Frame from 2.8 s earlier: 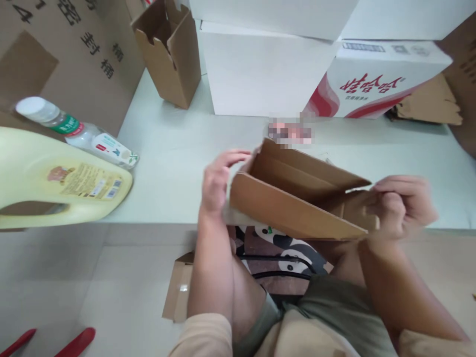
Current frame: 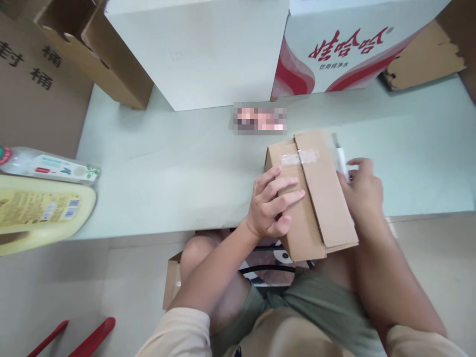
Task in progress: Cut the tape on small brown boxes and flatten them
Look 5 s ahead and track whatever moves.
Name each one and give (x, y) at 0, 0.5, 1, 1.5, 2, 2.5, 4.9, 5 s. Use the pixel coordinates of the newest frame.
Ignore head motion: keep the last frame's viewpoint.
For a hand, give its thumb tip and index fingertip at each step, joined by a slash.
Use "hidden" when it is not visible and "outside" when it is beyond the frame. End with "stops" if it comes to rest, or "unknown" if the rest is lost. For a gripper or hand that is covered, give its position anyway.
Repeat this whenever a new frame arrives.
small brown cardboard box: (312, 195) (312, 196) (309, 196) (309, 192) (306, 190) (306, 191) (284, 161) (285, 162)
white utility knife: (341, 162) (447, 165) (386, 183) (335, 197) (312, 201) (354, 203) (316, 165) (316, 165)
left hand: (288, 221)/(308, 196) (289, 219)/(309, 196) (289, 218)/(306, 195) (289, 219)/(306, 194) (289, 218)/(303, 195) (289, 218)/(306, 194) (234, 164)/(246, 165) (226, 168)/(248, 167)
right hand: (335, 176)/(344, 169) (428, 167)/(440, 149) unknown

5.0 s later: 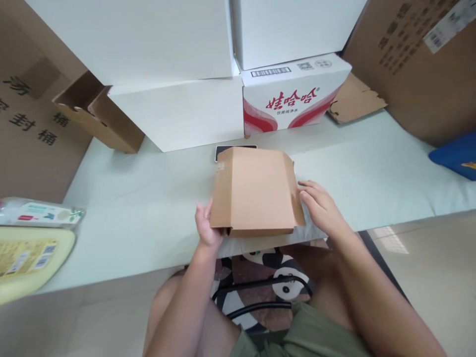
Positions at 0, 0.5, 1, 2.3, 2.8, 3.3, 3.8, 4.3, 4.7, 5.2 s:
small brown cardboard box: (257, 190) (259, 187) (257, 191) (309, 158) (459, 67) (345, 108) stops
left hand: (201, 202)/(224, 198) (210, 203)/(211, 193) (217, 208)/(206, 194) (201, 190)/(192, 193) (211, 187)/(204, 192) (196, 187)/(195, 188) (104, 217)/(102, 213) (121, 213)/(109, 213) (126, 219)/(116, 225) (122, 215)/(115, 222)
right hand: (299, 191)/(291, 193) (281, 213)/(285, 198) (316, 188)/(314, 203) (354, 192)/(358, 193) outside (309, 149)/(307, 155) (153, 160)/(155, 165) unknown

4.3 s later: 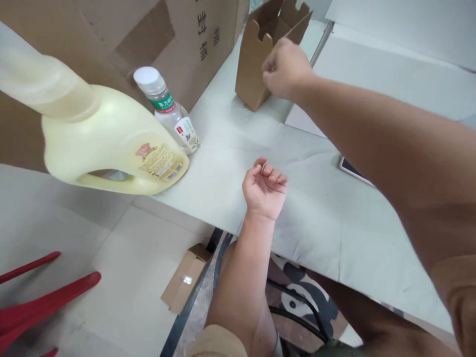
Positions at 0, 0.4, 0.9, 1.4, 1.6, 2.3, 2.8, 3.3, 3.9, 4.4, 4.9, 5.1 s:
small brown cardboard box: (268, 52) (268, 52) (266, 55) (409, 273) (399, 270) (403, 249) (409, 247) (405, 242) (407, 242) (404, 241) (419, 264) (410, 255)
left hand: (261, 165)/(261, 161) (274, 177)/(270, 180) (270, 171)/(265, 175) (372, 235)/(373, 212) (396, 249)/(396, 236) (403, 217)/(397, 212) (356, 190)/(339, 176) (374, 207)/(342, 187) (379, 205)/(351, 190) (348, 183)/(364, 187) (473, 346)/(447, 292) (417, 343)/(449, 291)

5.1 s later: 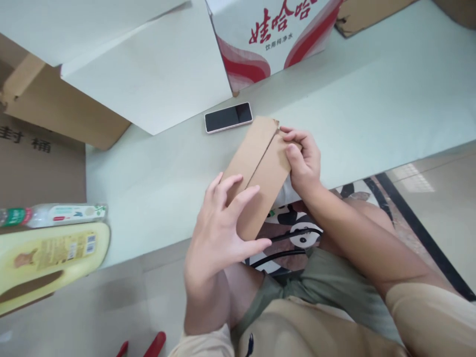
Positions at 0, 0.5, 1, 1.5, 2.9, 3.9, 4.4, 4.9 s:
small brown cardboard box: (257, 177) (257, 176) (234, 154) (249, 170) (245, 200) (245, 200) (233, 180) (222, 161)
white utility knife: (264, 135) (264, 135) (264, 135) (264, 135) (326, 124) (318, 235) (292, 151) (284, 152)
left hand: (265, 240)/(256, 193) (259, 234)/(249, 190) (183, 184)/(202, 178) (241, 187)/(237, 180) (201, 185)/(207, 170) (201, 190)/(205, 172) unknown
right hand: (289, 145)/(283, 140) (291, 144)/(282, 126) (267, 166)/(256, 138) (265, 187)/(245, 169) (289, 147)/(283, 130) (276, 223)/(273, 236) (283, 158)/(284, 139) (259, 180)/(260, 167)

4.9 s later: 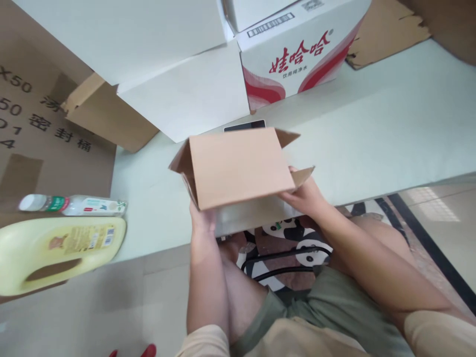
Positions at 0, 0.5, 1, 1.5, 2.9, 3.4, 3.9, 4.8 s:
small brown cardboard box: (239, 169) (230, 159) (224, 159) (245, 166) (227, 174) (303, 126) outside (374, 39)
white utility knife: (295, 166) (288, 166) (282, 167) stops
left hand: (198, 183)/(209, 185) (192, 190)/(192, 191) (185, 184)/(187, 186) (201, 194)/(204, 199) (186, 181)/(195, 186) (179, 186)/(192, 187) (189, 179)/(198, 183) (182, 180)/(189, 182)
right hand: (273, 189)/(273, 177) (291, 181)/(277, 171) (270, 208)/(263, 172) (293, 169)/(291, 170) (305, 161)/(298, 167) (366, 158)/(368, 164) outside (244, 153)/(239, 151)

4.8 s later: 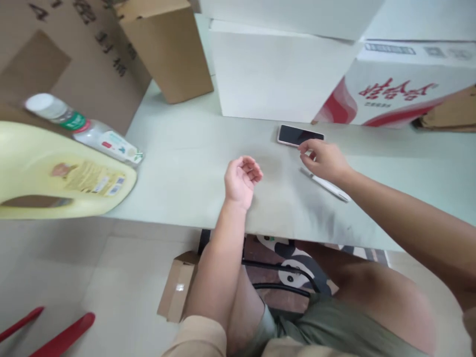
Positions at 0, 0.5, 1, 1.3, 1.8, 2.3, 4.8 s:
small brown cardboard box: (170, 52) (170, 52) (171, 78) (172, 99) (308, 199) (313, 197) (290, 194)
left hand: (240, 158)/(248, 163) (197, 163)/(203, 164) (187, 163)/(194, 165) (155, 178)/(157, 175) (288, 201)/(285, 177) (293, 190)/(290, 180) (244, 180)/(257, 167)
right hand: (302, 157)/(296, 154) (166, 98)/(157, 83) unknown

